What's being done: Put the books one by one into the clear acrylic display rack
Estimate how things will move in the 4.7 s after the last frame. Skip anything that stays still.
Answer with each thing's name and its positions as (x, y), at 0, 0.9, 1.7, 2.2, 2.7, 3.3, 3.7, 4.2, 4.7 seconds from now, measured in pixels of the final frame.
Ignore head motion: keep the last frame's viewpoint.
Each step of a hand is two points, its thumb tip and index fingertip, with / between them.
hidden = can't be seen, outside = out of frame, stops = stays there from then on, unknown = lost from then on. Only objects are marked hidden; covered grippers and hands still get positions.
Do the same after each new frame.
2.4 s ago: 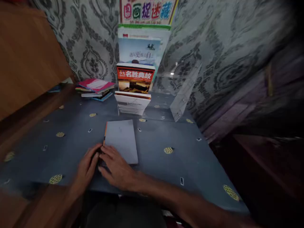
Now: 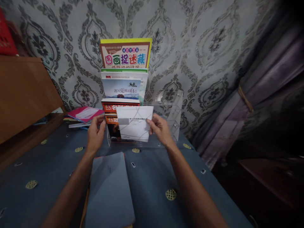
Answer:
white booklet with gray stripe: (134, 123) (158, 119) (123, 120) hidden hidden hidden hidden hidden (120, 122)
animal book with dark lion cover and orange title: (114, 129) (120, 133) (123, 131) (122, 132) (123, 129) (122, 129) (122, 129) (121, 132) (121, 136)
left hand: (106, 120)/(106, 117) (108, 131)/(104, 126) (112, 130)/(111, 125) (111, 129)/(110, 125) (110, 127)/(109, 126) (109, 127)/(109, 127) (109, 129)/(108, 124) (112, 155)/(113, 151) (102, 159)/(108, 155)
right hand: (146, 120)/(147, 122) (172, 117)/(172, 120) (137, 128)/(137, 133) (137, 128)/(132, 129) (138, 127)/(136, 128) (135, 129)/(138, 130) (134, 130)/(137, 131) (130, 138)/(129, 138) (108, 175)/(109, 159)

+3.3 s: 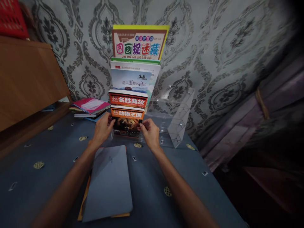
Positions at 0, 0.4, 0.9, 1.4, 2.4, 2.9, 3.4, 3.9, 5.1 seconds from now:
gray-blue notebook: (109, 179) (109, 179) (109, 179) (106, 181) (106, 183) (105, 182) (105, 188) (107, 178) (108, 170)
animal book with dark lion cover and orange title: (127, 123) (127, 123) (125, 126) (124, 129) stops
left hand: (114, 120)/(114, 119) (114, 121)/(113, 117) (115, 146)/(116, 143) (105, 150)/(111, 146) (110, 159)/(111, 148) (107, 176)/(110, 161) (98, 223)/(110, 184) (96, 223)/(107, 194) (96, 169)/(104, 150)
right hand: (139, 123)/(142, 125) (139, 125)/(142, 126) (134, 132)/(133, 133) (110, 165)/(112, 150) (107, 222)/(109, 183) (109, 219)/(108, 184) (108, 226)/(108, 193) (110, 198)/(108, 183) (132, 160)/(129, 142)

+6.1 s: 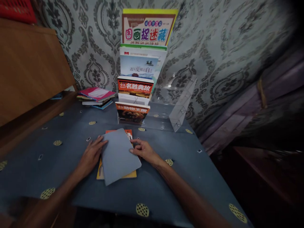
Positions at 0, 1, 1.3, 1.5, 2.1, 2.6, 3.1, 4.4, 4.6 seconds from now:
gray-blue notebook: (119, 155) (116, 152) (122, 148) (126, 137) (131, 147) (132, 127) (174, 103) (137, 101) (137, 101)
animal book with dark lion cover and orange title: (132, 113) (132, 113) (132, 113) (132, 113) (132, 113) (129, 111) (126, 108) (131, 112) (130, 114)
left hand: (101, 148)/(108, 142) (100, 147)/(97, 138) (110, 141)/(108, 137) (112, 137)/(111, 133) (107, 148)/(118, 152) (111, 127)/(117, 126) (131, 97)/(131, 91) (124, 106)/(122, 97) (120, 106)/(121, 106)
right hand: (129, 150)/(128, 143) (132, 150)/(134, 148) (136, 142)/(136, 145) (143, 137)/(144, 145) (146, 138)/(145, 132) (151, 132)/(148, 131) (194, 96)/(188, 103) (150, 108)/(151, 114) (151, 108)/(152, 115)

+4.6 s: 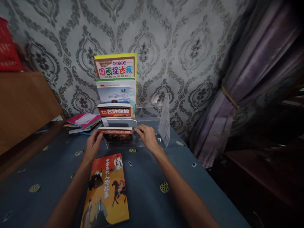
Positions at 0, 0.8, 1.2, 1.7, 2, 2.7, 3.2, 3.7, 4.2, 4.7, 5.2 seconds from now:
left hand: (103, 132)/(105, 131) (103, 132)/(105, 128) (105, 131)/(105, 129) (105, 132)/(106, 130) (105, 133)/(104, 129) (111, 141)/(116, 140) (104, 135)/(105, 126) (104, 135)/(106, 126) (104, 135)/(107, 126) (104, 135)/(106, 127) (100, 147)/(103, 139)
right hand: (134, 128)/(136, 135) (130, 128)/(128, 133) (132, 130)/(129, 133) (131, 135)/(131, 133) (130, 133)/(130, 136) (130, 135)/(131, 138) (130, 137)/(132, 139) (130, 137)/(131, 139) (130, 138)/(132, 138) (130, 140)/(130, 139) (120, 154)/(118, 157)

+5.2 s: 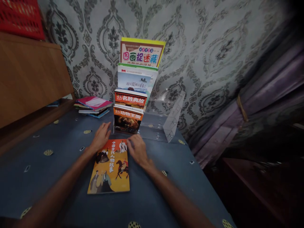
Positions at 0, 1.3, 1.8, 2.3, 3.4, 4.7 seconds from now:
orange-yellow book with historical figures: (110, 165) (115, 168) (116, 164) (116, 155) (110, 156) (114, 155)
left hand: (109, 130)/(112, 123) (104, 141)/(109, 138) (103, 141)/(108, 140) (99, 137)/(97, 141) (102, 136)/(102, 138) (110, 140)/(110, 140)
right hand: (128, 139)/(125, 141) (118, 155)/(120, 145) (120, 187)/(116, 169) (135, 160)/(132, 156) (110, 151)/(109, 142) (128, 141)/(125, 136)

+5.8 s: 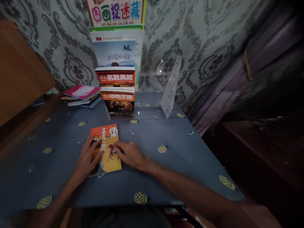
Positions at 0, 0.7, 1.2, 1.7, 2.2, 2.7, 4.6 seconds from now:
orange-yellow book with historical figures: (105, 148) (105, 150) (107, 151) (107, 152) (111, 146) (116, 149) (107, 145)
left hand: (101, 150)/(101, 140) (102, 141)/(100, 131) (106, 145)/(106, 135) (105, 141)/(103, 132) (103, 131)/(104, 134) (105, 129)/(116, 133) (110, 152)/(107, 147)
right hand: (115, 147)/(112, 146) (121, 137)/(118, 135) (124, 134)/(122, 129) (117, 139)/(115, 135) (119, 140)/(116, 136) (119, 143)/(113, 139) (117, 156)/(116, 142)

